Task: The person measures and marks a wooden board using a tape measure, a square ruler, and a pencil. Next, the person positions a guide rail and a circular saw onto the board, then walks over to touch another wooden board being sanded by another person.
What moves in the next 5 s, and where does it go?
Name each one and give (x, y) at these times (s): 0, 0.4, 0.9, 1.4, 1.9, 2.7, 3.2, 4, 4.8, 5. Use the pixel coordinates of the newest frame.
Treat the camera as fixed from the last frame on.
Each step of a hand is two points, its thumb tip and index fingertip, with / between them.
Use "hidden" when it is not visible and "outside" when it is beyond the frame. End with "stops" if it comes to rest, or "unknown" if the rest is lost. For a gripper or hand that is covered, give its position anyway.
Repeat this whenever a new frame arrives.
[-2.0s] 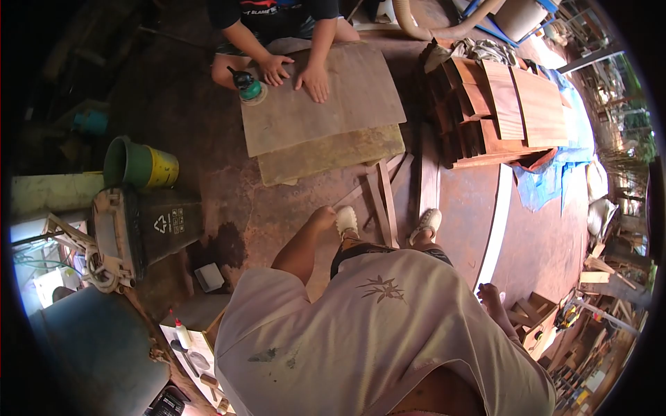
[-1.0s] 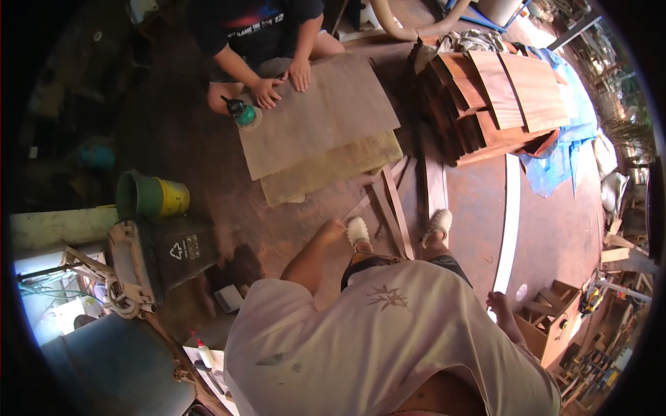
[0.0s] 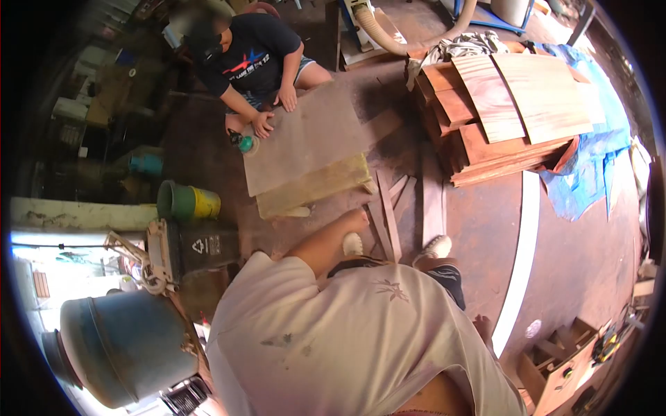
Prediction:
left hand: (367, 224)/(365, 223) (399, 208)/(396, 207) (430, 190)/(424, 193) (441, 169)/(437, 170) (420, 185)/(417, 187) (407, 298)/(404, 300) (347, 294)/(348, 296) (271, 311)/(273, 311) (218, 250)/(214, 243) (212, 227)/(200, 211)
right hand: (478, 312)/(475, 317) (535, 283)/(531, 288) (543, 290)/(540, 293) (553, 275)/(551, 281) (562, 218)/(562, 224) (540, 227)/(541, 230) (496, 225)/(501, 230) (344, 220)/(353, 220) (301, 174)/(316, 161) (303, 176)/(319, 155)

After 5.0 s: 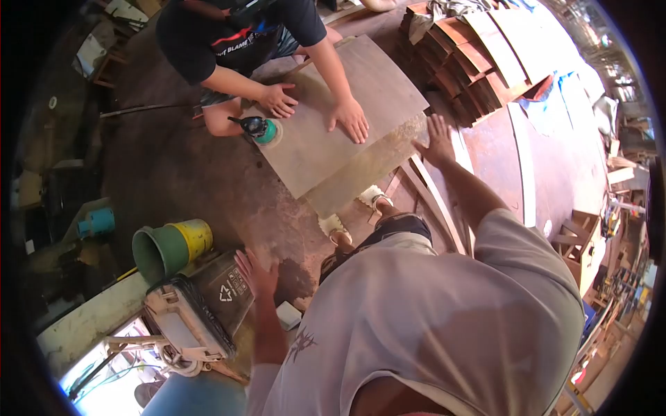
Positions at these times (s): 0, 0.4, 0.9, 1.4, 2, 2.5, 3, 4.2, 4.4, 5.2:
left hand: (277, 262)/(246, 250) (343, 232)/(332, 188) (287, 244)/(276, 233) (357, 283)/(349, 266) (330, 290)/(324, 276) (281, 279)/(278, 270) (291, 266)/(288, 257) (301, 259)/(298, 247) (297, 256)/(293, 244) (317, 245)/(313, 234)
right hand: (414, 144)/(430, 117) (362, 220)/(380, 183) (461, 290)/(472, 286) (454, 312)/(456, 304) outside (411, 378)/(401, 384) (393, 388)/(388, 396) outside outside (396, 342)/(397, 344)

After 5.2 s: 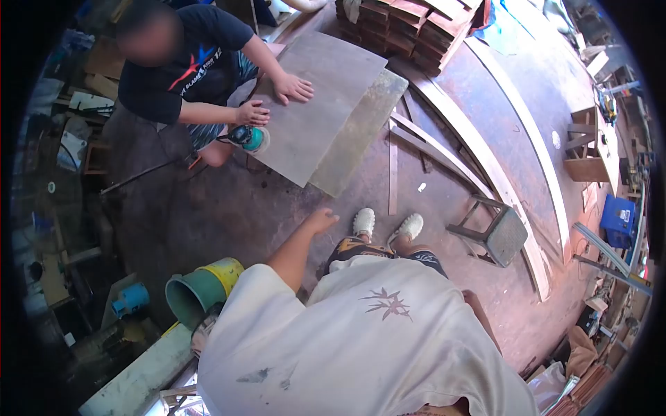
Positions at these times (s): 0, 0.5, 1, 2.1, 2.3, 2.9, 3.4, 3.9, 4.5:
left hand: (337, 219)/(330, 213) (367, 199)/(356, 193) (357, 152)/(342, 143) unknown
right hand: (455, 293)/(457, 295) (479, 239)/(477, 242) (475, 217)/(474, 222) (457, 119)/(440, 122) (453, 122)/(439, 127) (440, 200)/(440, 206) (441, 195)/(441, 203) (449, 173)/(434, 179) (469, 194)/(458, 199)

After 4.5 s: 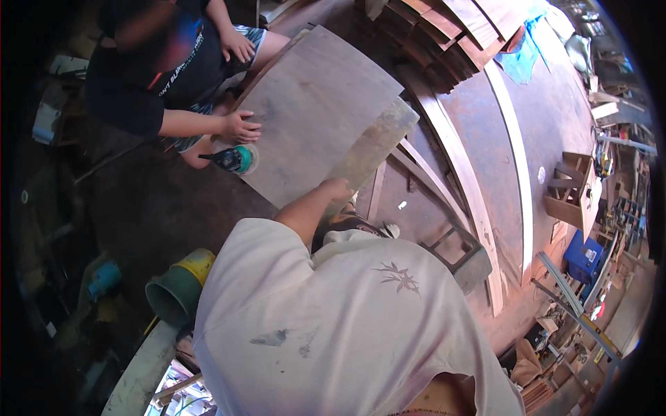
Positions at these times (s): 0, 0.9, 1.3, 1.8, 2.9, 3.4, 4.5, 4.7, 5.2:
right hand: (452, 267)/(440, 265) (434, 263)/(434, 261) (421, 250)/(417, 248) (444, 249)/(438, 250) (426, 271)/(426, 266) (445, 280)/(443, 282) (447, 275)/(445, 283) (443, 264)/(441, 269) (428, 261)/(424, 267)

